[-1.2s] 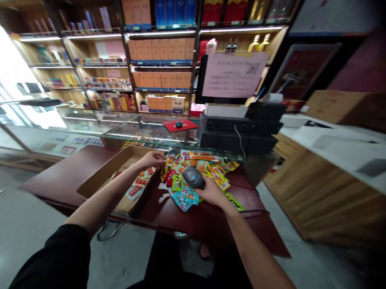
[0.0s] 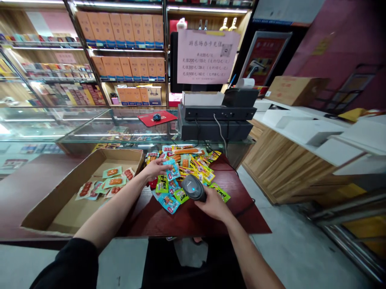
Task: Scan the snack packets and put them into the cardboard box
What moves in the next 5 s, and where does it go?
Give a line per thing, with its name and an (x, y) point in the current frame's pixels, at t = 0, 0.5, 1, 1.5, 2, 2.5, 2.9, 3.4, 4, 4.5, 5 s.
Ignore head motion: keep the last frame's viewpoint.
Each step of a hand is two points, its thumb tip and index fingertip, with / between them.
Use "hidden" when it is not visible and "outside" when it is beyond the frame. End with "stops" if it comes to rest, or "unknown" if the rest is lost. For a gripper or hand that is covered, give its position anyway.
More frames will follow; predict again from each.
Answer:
gray barcode scanner: (194, 188) (187, 186) (185, 181) (185, 153) (189, 160) (186, 161) (181, 162) (181, 161) (182, 160) (191, 153) (209, 145)
blue snack packet: (171, 169) (171, 169) (170, 164) (149, 166) (128, 167) hidden hidden hidden hidden hidden hidden
green snack packet: hidden hidden hidden hidden hidden (160, 158) (164, 156) (165, 156) (126, 157) hidden hidden
left hand: (173, 167)/(169, 164) (172, 166)/(168, 162) (170, 161)/(166, 158) (133, 147)/(129, 145) (175, 174)/(169, 164) (164, 157)/(163, 155) (162, 153)/(162, 153) (162, 153)/(162, 152) (123, 152)/(123, 153) (153, 149)/(152, 151) (186, 152)/(185, 150)
right hand: (196, 200)/(194, 193) (189, 198)/(186, 190) (188, 192)/(184, 182) (188, 164)/(182, 156) (195, 168)/(187, 162) (192, 170)/(182, 161) (184, 169)/(179, 162) (184, 168)/(181, 163) (185, 168)/(181, 163) (195, 162)/(189, 156) (210, 154)/(207, 149)

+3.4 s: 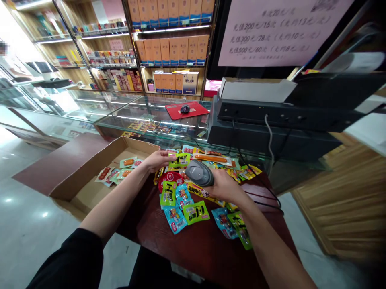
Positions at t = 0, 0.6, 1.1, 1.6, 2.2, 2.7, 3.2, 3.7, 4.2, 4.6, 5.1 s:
gray barcode scanner: (199, 173) (200, 174) (214, 168) (245, 163) (251, 164) (215, 172) (214, 173) (211, 176) (233, 172) (256, 172) (256, 172)
green snack packet: (180, 161) (138, 155) hidden hidden hidden hidden hidden hidden hidden hidden hidden
long orange and yellow snack stick: (212, 159) (212, 159) (211, 158) (211, 157) (208, 152) (184, 163) (184, 164) (132, 164) (117, 182) stops
left hand: (178, 158)/(179, 155) (134, 150)/(136, 149) (166, 152)/(167, 153) (209, 161)/(208, 157) (208, 158)/(208, 156) (184, 171)/(184, 170) (183, 173)/(178, 176) (134, 167)/(138, 164) (154, 166)/(158, 161) (208, 172)/(206, 168) (213, 178)/(210, 168)
right hand: (200, 184)/(198, 176) (201, 187)/(198, 177) (217, 182)/(210, 171) (243, 177)/(239, 167) (248, 179)/(243, 168) (216, 186)/(212, 176) (216, 187)/(212, 177) (214, 190)/(208, 180) (235, 186)/(227, 176) (254, 188)/(248, 174) (258, 188)/(250, 175)

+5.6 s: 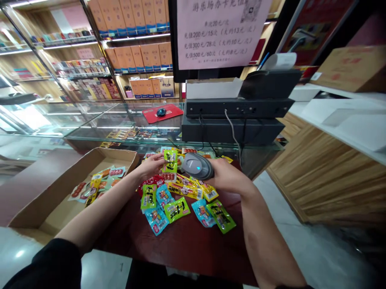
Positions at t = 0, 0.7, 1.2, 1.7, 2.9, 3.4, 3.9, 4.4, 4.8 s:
gray barcode scanner: (197, 166) (174, 176) (174, 176) (178, 171) (201, 161) (177, 172) (174, 174) stops
green snack packet: (170, 161) (155, 163) (155, 164) (106, 163) hidden hidden hidden hidden hidden
green snack packet: hidden hidden hidden hidden (181, 163) (157, 159) (156, 165) (157, 164) (124, 164)
left hand: (171, 162)/(171, 157) (155, 165)/(155, 161) (155, 164)/(156, 160) (104, 162)/(108, 158) (175, 165)/(177, 160) (154, 162)/(156, 161) (153, 164)/(154, 164) (153, 164)/(154, 164) (120, 165)/(122, 165)
right hand: (202, 179)/(196, 169) (177, 187)/(173, 176) (178, 188)/(173, 178) (179, 184)/(177, 175) (204, 174)/(199, 165) (179, 185)/(176, 176) (177, 186)/(172, 177) stops

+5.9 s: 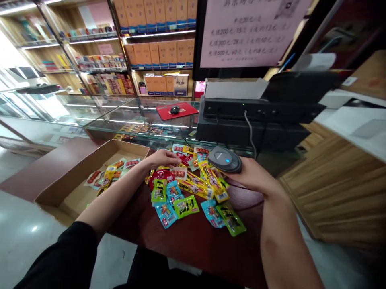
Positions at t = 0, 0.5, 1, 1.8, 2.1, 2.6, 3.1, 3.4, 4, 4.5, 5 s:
gray barcode scanner: (225, 160) (235, 157) (218, 163) (180, 178) (180, 177) (180, 178) (181, 181) (205, 195) (227, 206) (189, 195) (182, 180)
yellow snack packet: hidden (200, 153) (190, 154) (156, 166) (157, 167) (146, 160) (131, 167) (121, 173) (96, 186) hidden hidden
green snack packet: (186, 206) (186, 206) (186, 206) (186, 206) (186, 206) (186, 206) (186, 206) (186, 206) (184, 204) (171, 169) (167, 165)
left hand: (182, 162)/(181, 162) (200, 155)/(203, 149) (189, 158)/(187, 159) (156, 169)/(158, 165) (155, 169)/(158, 167) (146, 163)/(148, 160) (87, 172)/(97, 165) (162, 189)/(166, 180) (190, 209)/(193, 196) (170, 165)/(167, 162) (164, 159)/(163, 158)
right hand: (222, 172)/(220, 162) (232, 170)/(230, 161) (220, 176)/(216, 166) (182, 189)/(177, 179) (181, 188)/(178, 178) (182, 189)/(180, 180) (178, 195)/(180, 187) (202, 211)/(200, 196) (224, 225)/(222, 208) (186, 209)/(187, 198) (180, 194)/(181, 184)

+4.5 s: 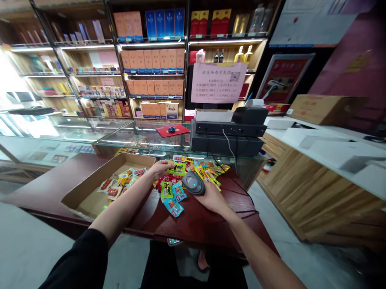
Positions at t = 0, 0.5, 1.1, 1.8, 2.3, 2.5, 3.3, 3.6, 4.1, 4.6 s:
gray barcode scanner: (193, 183) (187, 175) (168, 174) (172, 172) (201, 177) (202, 178) (182, 180) (176, 175) (176, 176) (159, 175)
green snack packet: (177, 169) (174, 165) (146, 162) hidden hidden hidden hidden hidden hidden hidden
blue snack packet: (179, 191) (179, 191) (179, 191) (179, 191) (179, 191) (179, 191) (166, 168) (162, 167) (158, 164) hidden
left hand: (177, 165)/(173, 164) (172, 161)/(171, 161) (144, 160)/(142, 160) (148, 161)/(147, 160) (185, 186)/(184, 181) (178, 195)/(180, 186) (166, 170)/(166, 168) (162, 169)/(163, 165) (158, 164)/(158, 161) (112, 158)/(113, 157)
right hand: (192, 193)/(192, 186) (186, 185)/(186, 179) (168, 183)/(168, 177) (172, 182)/(172, 175) (200, 187)/(199, 178) (202, 188)/(201, 181) (181, 189)/(181, 180) (174, 184)/(175, 179) (173, 184)/(174, 178) (158, 184)/(159, 180)

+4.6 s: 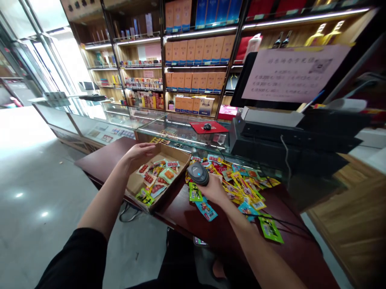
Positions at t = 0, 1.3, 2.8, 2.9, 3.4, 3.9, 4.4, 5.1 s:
gray barcode scanner: (198, 173) (250, 185) (208, 177) (208, 178) (205, 179) (243, 186) (269, 195) (256, 194)
yellow snack packet: hidden hidden (188, 166) (180, 162) (156, 169) stops
left hand: (156, 148)/(156, 146) (213, 170)/(218, 162) (188, 165)/(184, 164) (180, 162)/(177, 161) (168, 157)/(166, 157) (219, 171)/(214, 169) (217, 186)/(220, 180) (226, 171)/(223, 176)
right hand: (196, 182)/(197, 178) (248, 195)/(248, 187) (207, 190)/(206, 180) (207, 189)/(207, 180) (206, 190)/(205, 183) (241, 197)/(240, 185) (267, 207)/(267, 197) (256, 207)/(254, 197)

